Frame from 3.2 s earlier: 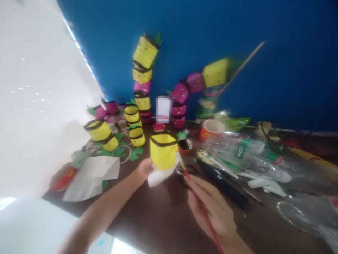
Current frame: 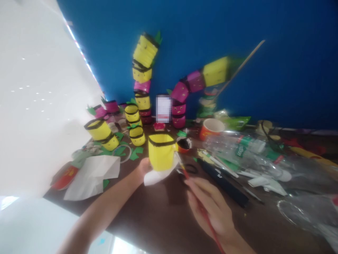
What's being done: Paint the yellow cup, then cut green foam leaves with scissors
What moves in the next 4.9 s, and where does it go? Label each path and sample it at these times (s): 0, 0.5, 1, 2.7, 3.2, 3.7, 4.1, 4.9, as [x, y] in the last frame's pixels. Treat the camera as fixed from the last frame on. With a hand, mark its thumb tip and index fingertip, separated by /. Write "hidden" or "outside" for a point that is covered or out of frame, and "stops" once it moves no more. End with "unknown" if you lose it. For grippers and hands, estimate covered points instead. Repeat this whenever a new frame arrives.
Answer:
right hand: [193, 189]/[187, 179] [191, 188]/[185, 178] [189, 190]/[181, 180] [193, 194]/[189, 183] [192, 193]/[183, 184] [189, 196]/[181, 187] [189, 198]/[182, 191] [196, 197]/[187, 190]

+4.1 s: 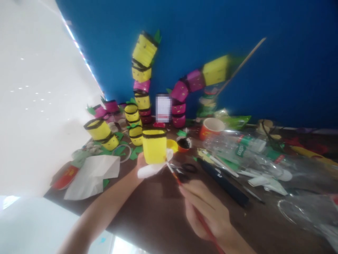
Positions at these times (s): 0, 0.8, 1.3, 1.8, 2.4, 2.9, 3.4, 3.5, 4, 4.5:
red-handled paintbrush: [196, 210] [202, 210] [202, 210] [201, 210] [201, 211] [203, 209] [203, 210] [202, 210] [202, 212] [195, 213]
right hand: [189, 197]/[181, 191] [195, 196]/[186, 190] [195, 197]/[187, 190] [197, 198]/[186, 193] [195, 197]/[184, 192] [196, 198]/[187, 192] [196, 198]/[186, 192] [196, 198]/[186, 191] [195, 200]/[187, 193] [187, 201]/[178, 195]

